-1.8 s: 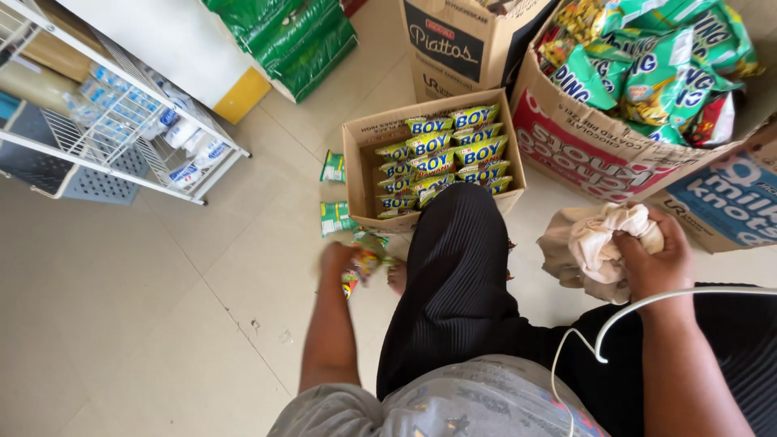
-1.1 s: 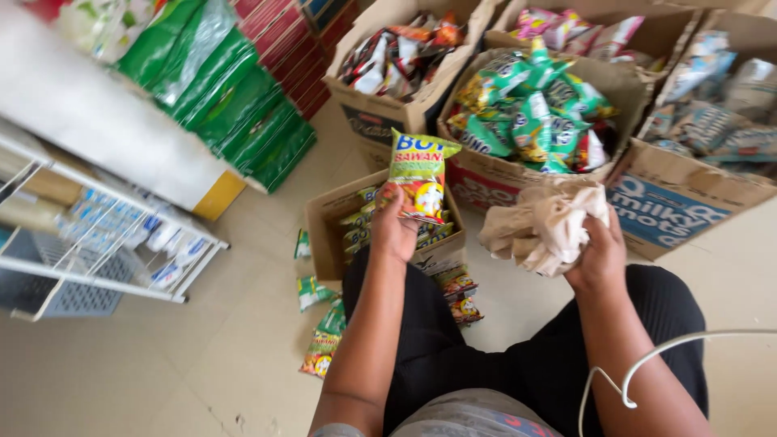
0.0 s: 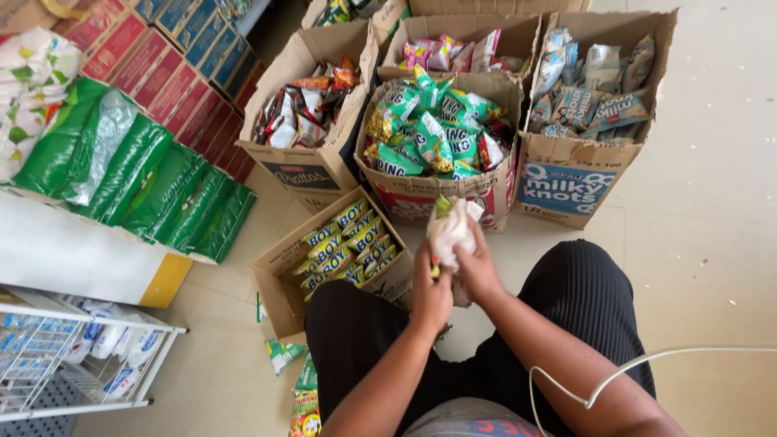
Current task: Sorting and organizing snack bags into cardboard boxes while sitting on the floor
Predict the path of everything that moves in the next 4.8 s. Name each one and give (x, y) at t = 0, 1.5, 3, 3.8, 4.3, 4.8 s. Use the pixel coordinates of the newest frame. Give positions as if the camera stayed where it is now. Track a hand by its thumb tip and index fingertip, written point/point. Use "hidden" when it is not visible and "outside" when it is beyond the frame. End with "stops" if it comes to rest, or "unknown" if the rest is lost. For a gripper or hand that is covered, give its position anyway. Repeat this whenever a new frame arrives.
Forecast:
beige cloth: (454, 237) (433, 273) (449, 292) (429, 286) (426, 282) (424, 281)
Boy Bawang snack bag: (438, 231) (400, 256) (289, 285) (295, 285) (292, 289) (295, 280)
left hand: (452, 262)/(434, 233) (375, 232)/(389, 243) (285, 297)/(280, 294) (302, 298)/(297, 298) (287, 304)/(292, 300) (297, 291)/(291, 292)
right hand: (451, 247)/(464, 213) (426, 280)/(425, 276) (442, 265)/(453, 276) (421, 267)/(436, 275) (416, 268)/(431, 275) (415, 272)/(427, 279)

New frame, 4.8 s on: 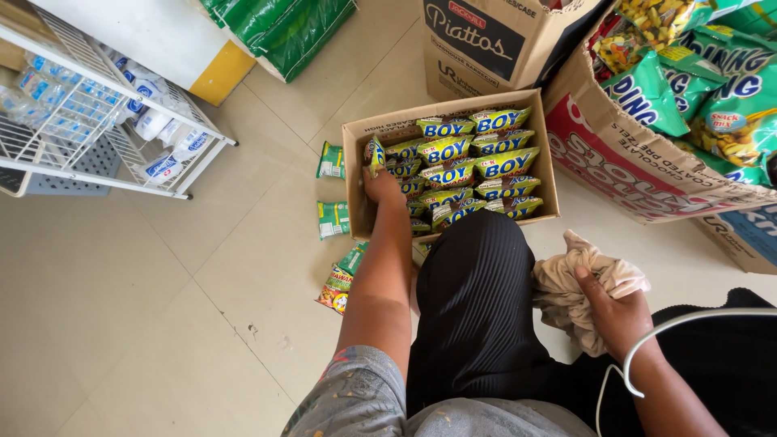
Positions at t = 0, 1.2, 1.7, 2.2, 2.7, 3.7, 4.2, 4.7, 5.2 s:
beige cloth: (583, 289) (578, 277) (579, 276) (586, 284) (752, 283) outside (734, 318) (702, 282) outside
Boy Bawang snack bag: hidden hidden hidden hidden (536, 270) (460, 239) (476, 278) (690, 228) (727, 332)
left hand: (374, 171)/(366, 166) (384, 173)/(389, 188) (387, 159)/(382, 164) (384, 166)/(389, 160) (573, 104)/(589, 92) (450, 237)/(421, 247) (475, 285)/(467, 279) (643, 290)/(647, 272) (659, 340)/(648, 313)
right hand: (580, 274)/(583, 283) (570, 269)/(572, 274) (571, 270)/(575, 271) (584, 273)/(585, 278) (760, 289)/(746, 274) outside (768, 313)/(748, 314) (625, 319)/(636, 277) outside/(769, 262)

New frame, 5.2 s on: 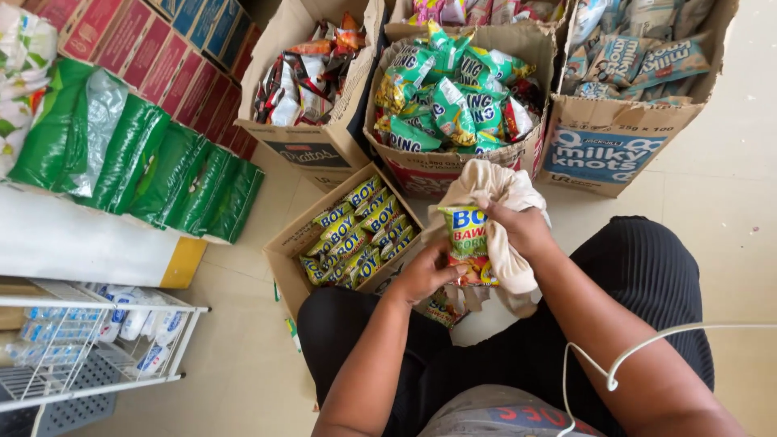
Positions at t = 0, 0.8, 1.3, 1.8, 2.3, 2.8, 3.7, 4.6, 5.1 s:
beige cloth: (504, 225) (476, 254) (478, 282) (484, 258) (484, 270) (490, 269) (478, 271) (479, 272) (472, 270)
Boy Bawang snack bag: (469, 243) (444, 242) (434, 237) (403, 239) (292, 287) (305, 276) (310, 285) (313, 285) (320, 294)
left hand: (466, 272)/(454, 259) (422, 221)/(426, 227) (420, 217)/(416, 218) (388, 244)/(378, 230) (288, 296)/(275, 286) (310, 292)/(310, 293) (311, 301)/(311, 300) (322, 304)/(320, 304) (329, 307)/(329, 307)
right hand: (472, 201)/(479, 196) (453, 251)/(453, 238) (447, 270)/(465, 257) (494, 220)/(488, 216) (486, 236)/(494, 233) (494, 238)/(500, 236) (481, 241)/(488, 236) (481, 242)/(491, 236) (473, 243)/(483, 238)

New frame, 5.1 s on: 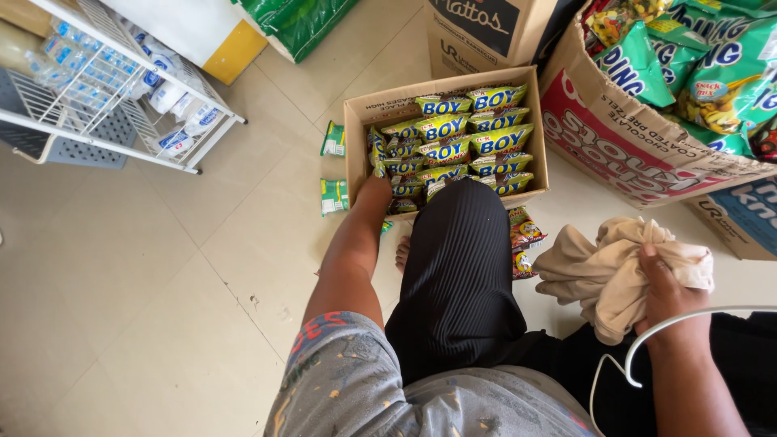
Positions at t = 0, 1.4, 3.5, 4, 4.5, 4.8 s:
beige cloth: (619, 273) (645, 262) (707, 319) (711, 304) (721, 312) outside
Boy Bawang snack bag: hidden hidden (664, 264) (664, 257) (670, 264) (702, 251)
left hand: (382, 188)/(381, 186) (461, 105)/(456, 116) outside unknown
right hand: (653, 249)/(661, 248) (687, 247)/(677, 238) (670, 295)/(704, 263) (676, 288)/(696, 259) (691, 297)/(710, 271) (713, 298)/(768, 256)

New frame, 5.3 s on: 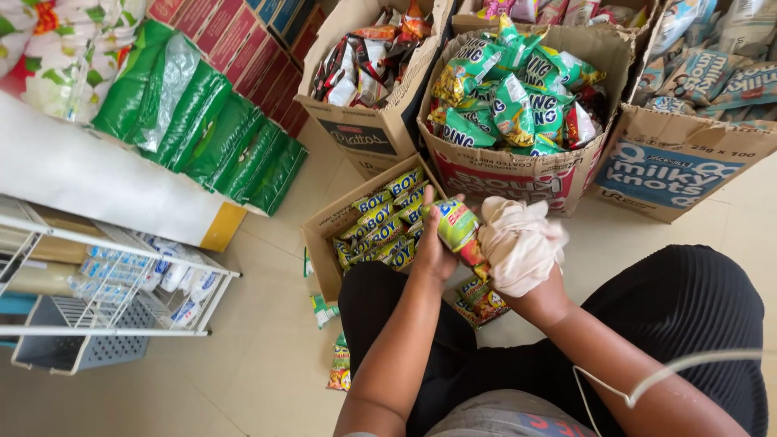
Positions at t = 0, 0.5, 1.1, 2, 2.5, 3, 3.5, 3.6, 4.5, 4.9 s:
beige cloth: (520, 243) (504, 247) (510, 244) (557, 223) (521, 246) (560, 251) (509, 302) (506, 311) (533, 265) (520, 270)
Boy Bawang snack bag: (459, 233) (470, 209) (469, 209) (496, 215) (461, 236) (430, 245) (470, 248) (467, 249) (311, 237) (327, 253)
left hand: (432, 207)/(429, 188) (453, 212)/(464, 198) (498, 226)/(501, 220) (487, 222)/(478, 214) (421, 220)/(439, 221) (399, 203)/(411, 206) (424, 210)/(446, 220) (418, 213)/(438, 220) (312, 241)/(311, 243) (319, 249)/(322, 246)
right hand: (478, 270)/(501, 227) (461, 302)/(473, 298) (479, 278)/(476, 273) (494, 243)/(532, 219) (459, 258)/(478, 235) (572, 242)/(572, 217) (467, 286)/(489, 273) (472, 279)/(488, 277) (533, 232)/(537, 229) (514, 241)/(520, 239)

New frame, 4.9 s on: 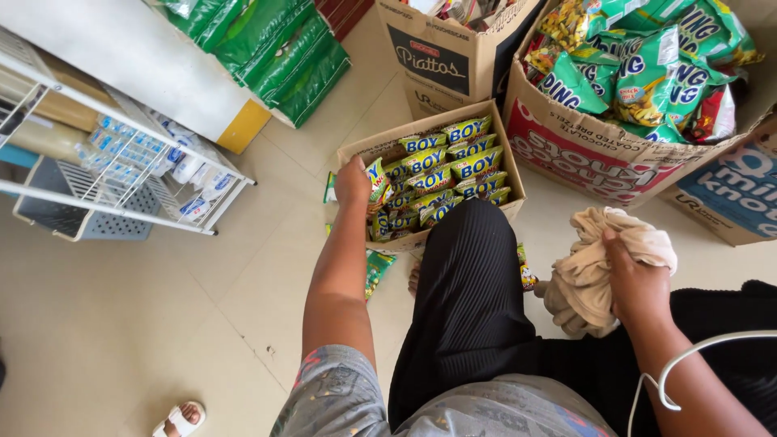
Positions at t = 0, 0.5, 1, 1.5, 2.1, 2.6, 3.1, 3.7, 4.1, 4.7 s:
beige cloth: (601, 267) (598, 262) (601, 245) (675, 258) (694, 272) (645, 271) (638, 256) (699, 241) (683, 220) (622, 215)
Boy Bawang snack bag: (378, 185) (384, 149) (408, 150) stops
Boy Bawang snack bag: (526, 269) (526, 269) (526, 269) (526, 269) (511, 259) (614, 195) (636, 206) (613, 205) (590, 213) hidden
left hand: (358, 175)/(363, 173) (365, 149)/(368, 145) (392, 138)/(394, 137) (567, 180)/(560, 178) (512, 292)/(501, 290) (586, 198)/(586, 214) (575, 203)/(565, 225) (580, 181)/(579, 188) (589, 230)/(588, 209) (596, 225)/(579, 202)
right hand: (609, 234)/(611, 233) (605, 231)/(609, 236) (601, 217)/(602, 214) (695, 241)/(695, 237) (698, 238)/(706, 236) (696, 210)/(676, 224) (645, 209)/(653, 194) (657, 206)/(686, 190) (615, 219)/(658, 193) (567, 244)/(571, 226)

